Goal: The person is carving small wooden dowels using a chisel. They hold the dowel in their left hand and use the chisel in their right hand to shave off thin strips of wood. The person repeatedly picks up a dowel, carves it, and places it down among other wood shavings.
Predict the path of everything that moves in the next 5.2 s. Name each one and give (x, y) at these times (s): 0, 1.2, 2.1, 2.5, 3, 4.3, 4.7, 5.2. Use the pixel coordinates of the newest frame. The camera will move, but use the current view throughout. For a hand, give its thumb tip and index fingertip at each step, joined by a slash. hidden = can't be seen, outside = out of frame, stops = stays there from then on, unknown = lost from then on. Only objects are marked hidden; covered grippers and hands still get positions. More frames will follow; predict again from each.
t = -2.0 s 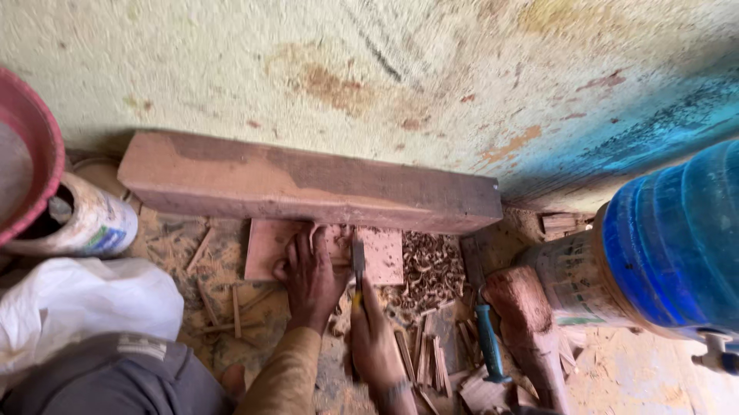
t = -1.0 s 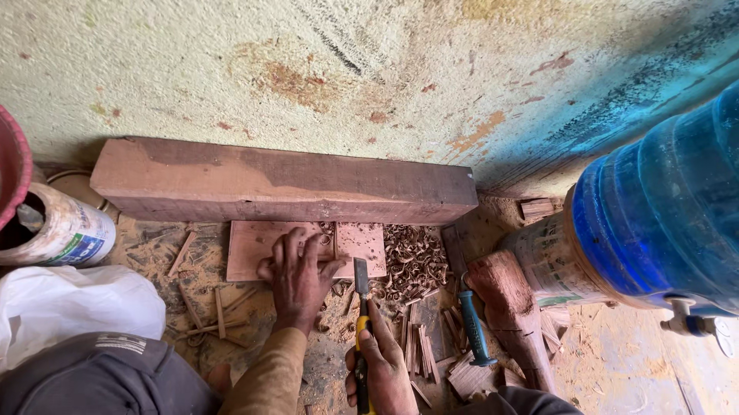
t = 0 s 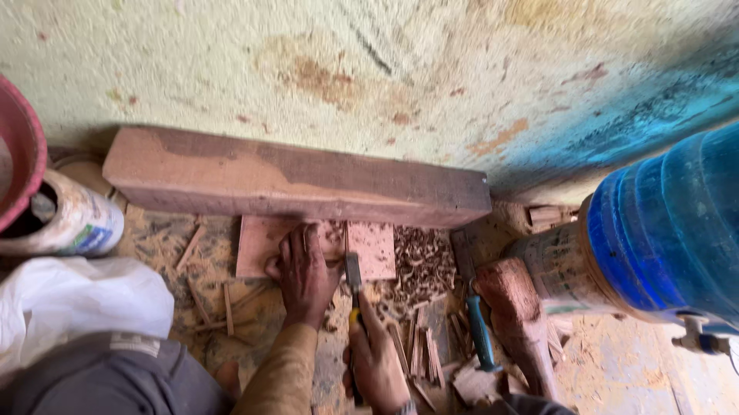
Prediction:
chisel with yellow and black handle: (356, 318) (378, 314) (354, 293) (404, 306) (424, 332) (389, 324) stops
small wooden dowel: (346, 237) (346, 237) (346, 237) (346, 237) (366, 228) (364, 254) (353, 265) (299, 254)
left hand: (354, 260)/(314, 224) (356, 266)/(307, 217) (357, 261)/(311, 215) (356, 259)/(339, 228) (349, 215)/(350, 193) (366, 253)/(371, 232) (358, 246)/(360, 228) (311, 260)/(324, 236)
right hand: (352, 320)/(361, 290) (377, 313)/(385, 286) (354, 294)/(359, 266) (410, 308)/(414, 278) (428, 330)/(432, 299) (390, 326)/(392, 300) (387, 329)/(392, 303) (386, 334)/(395, 303)

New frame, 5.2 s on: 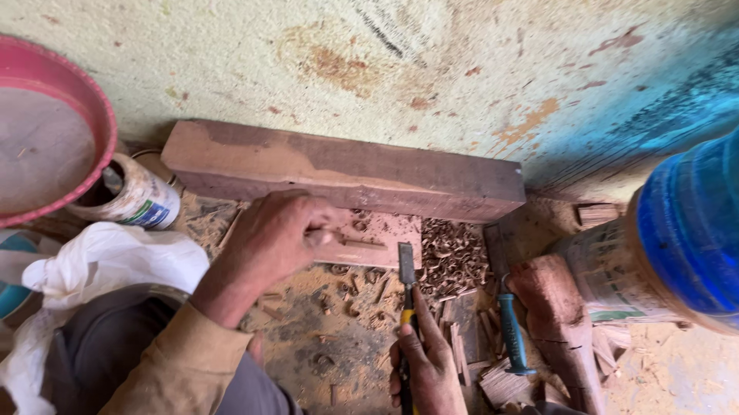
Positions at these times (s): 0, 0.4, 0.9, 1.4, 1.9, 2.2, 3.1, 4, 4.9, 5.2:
chisel with yellow and black handle: (408, 319) (428, 320) (580, 376) (557, 359) (543, 354) (531, 339) (496, 337) (481, 329) (465, 326) (421, 317)
small wooden dowel: (320, 235) (303, 235) (433, 347) hidden hidden hidden hidden hidden hidden hidden
small wooden dowel: hidden hidden hidden hidden (467, 323) (454, 291) (467, 288) (445, 241) (368, 229) (369, 228)
left hand: (331, 242)/(344, 220) (317, 236)/(308, 217) (395, 354)/(416, 343) (422, 365)/(427, 359) (455, 329)/(459, 330) (449, 282)/(466, 253) (468, 297)/(473, 264) (423, 236)/(424, 216) (370, 255)/(354, 239) (366, 251)/(360, 226)
right hand: (404, 322)/(417, 295) (421, 329)/(416, 321) (593, 377)/(580, 367) (564, 362)/(553, 353) (549, 357)/(537, 348) (534, 343)/(523, 336) (499, 339)/(493, 333) (483, 334)/(475, 322) (467, 331)/(460, 320) (416, 331)/(417, 309)

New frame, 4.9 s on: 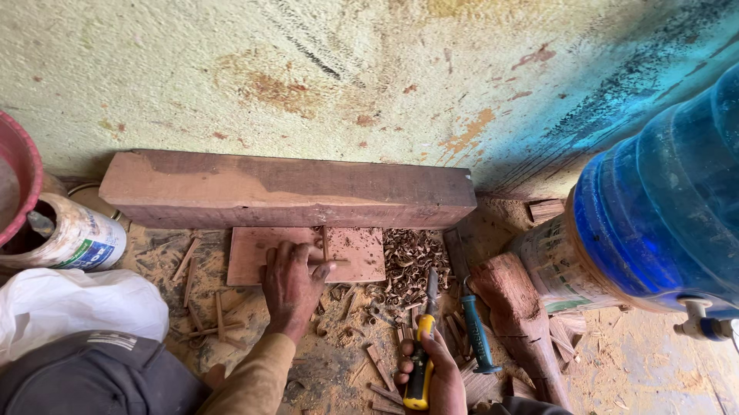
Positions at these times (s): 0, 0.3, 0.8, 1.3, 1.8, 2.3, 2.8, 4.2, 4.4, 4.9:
chisel with yellow and black handle: (425, 327) (382, 324) (384, 324) (378, 326) (349, 331) (336, 330) (323, 320) (328, 300) (323, 285) (328, 304)
small wooden dowel: (326, 243) (327, 242) (297, 242) (317, 244) (311, 237) stops
left hand: (329, 269)/(313, 254) (326, 265)/(317, 241) (298, 253)/(294, 255) (326, 268)/(309, 256) (332, 271)/(296, 240) (322, 275)/(295, 235) (313, 277)/(291, 235) (313, 262)/(282, 224) (314, 262)/(280, 230) (323, 256)/(280, 225)
right hand: (427, 333)/(421, 322) (378, 338)/(379, 317) (380, 334)/(380, 320) (374, 337)/(375, 316) (350, 345)/(357, 313) (337, 348)/(347, 312) (319, 330)/(335, 298) (327, 319)/(334, 289) (326, 302)/(334, 276) (325, 292)/(331, 268)

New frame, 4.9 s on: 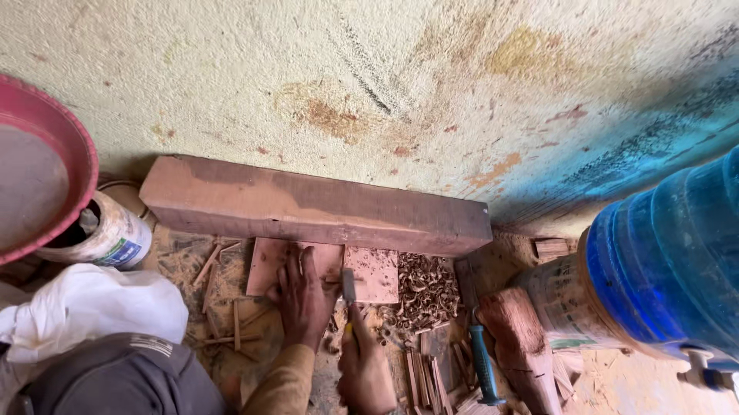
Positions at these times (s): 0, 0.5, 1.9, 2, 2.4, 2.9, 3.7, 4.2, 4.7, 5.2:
chisel with yellow and black handle: (350, 330) (352, 308) (376, 356) (367, 358) (361, 357) (356, 335) (356, 322) (381, 330) (387, 346) (383, 344)
left hand: (345, 280)/(307, 247) (329, 278)/(312, 245) (351, 301)/(337, 262) (354, 302)/(336, 262) (351, 297)/(322, 254) (360, 289)/(314, 249) (351, 292)/(313, 248) (345, 290)/(338, 257) (344, 279)/(331, 271) (320, 285)/(317, 271)
right hand: (348, 318)/(353, 293) (352, 312)/(358, 287) (372, 365)/(386, 332) (363, 369)/(375, 333) (360, 367)/(370, 329) (358, 336)/(363, 303) (359, 318)/(363, 289) (377, 334)/(388, 307) (385, 350)/(398, 322) (381, 348)/(392, 319)

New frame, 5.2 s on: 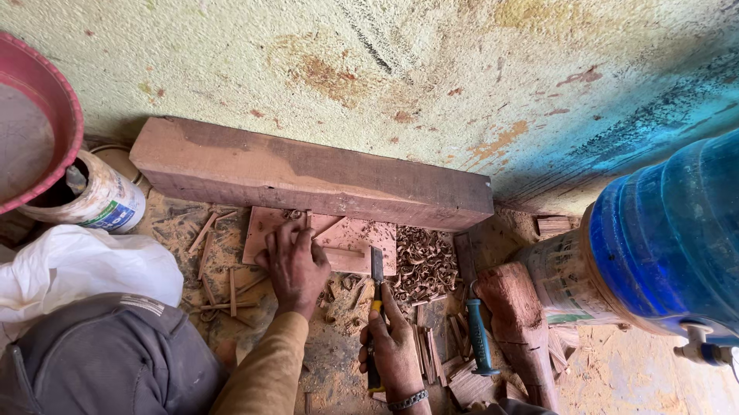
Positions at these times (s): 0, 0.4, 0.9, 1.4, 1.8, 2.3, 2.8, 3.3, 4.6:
chisel with yellow and black handle: (376, 309) (376, 310) (376, 309) (358, 297) (358, 275) (351, 282) (354, 286) (388, 283) (351, 314)
small wooden dowel: (328, 227) (331, 227) (346, 235) stops
left hand: (315, 250)/(312, 237) (314, 246)/(311, 236) (345, 258)/(337, 250) (347, 260)/(322, 225) (349, 261)/(321, 228) (343, 261)/(320, 226) (349, 260)/(321, 227) (336, 256)/(338, 240) (345, 262)/(313, 213)
right hand: (374, 313)/(386, 286) (375, 313)/(387, 285) (373, 312)/(386, 285) (353, 303)/(365, 273) (356, 277)/(360, 252) (350, 289)/(353, 262) (354, 278)/(358, 253) (385, 285)/(397, 260) (348, 324)/(359, 293)

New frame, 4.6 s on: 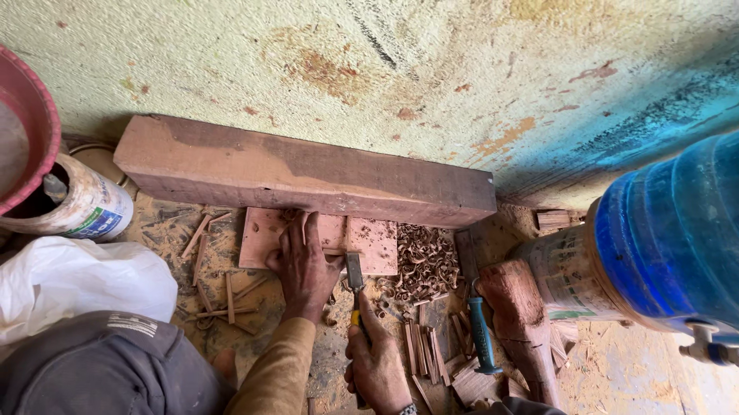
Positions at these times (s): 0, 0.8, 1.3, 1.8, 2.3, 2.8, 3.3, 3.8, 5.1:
chisel with yellow and black handle: (356, 317) (350, 302) (352, 272) (391, 312) (372, 315) (353, 321) (342, 315) (344, 298) (375, 287)
left hand: (347, 262)/(312, 211) (348, 250)/(310, 207) (349, 259)/(313, 214) (338, 244)/(334, 234) (352, 261)/(320, 225) (336, 266)/(312, 213) (333, 268)/(313, 217) (337, 262)/(311, 211) (352, 259)/(312, 210)
right hand: (353, 328)/(362, 295) (355, 302)/(356, 274) (355, 275)/(360, 249) (388, 319)/(399, 291) (370, 324)/(381, 290) (350, 335)/(359, 297) (338, 319)/(353, 287) (346, 300)/(355, 270) (372, 282)/(387, 260)

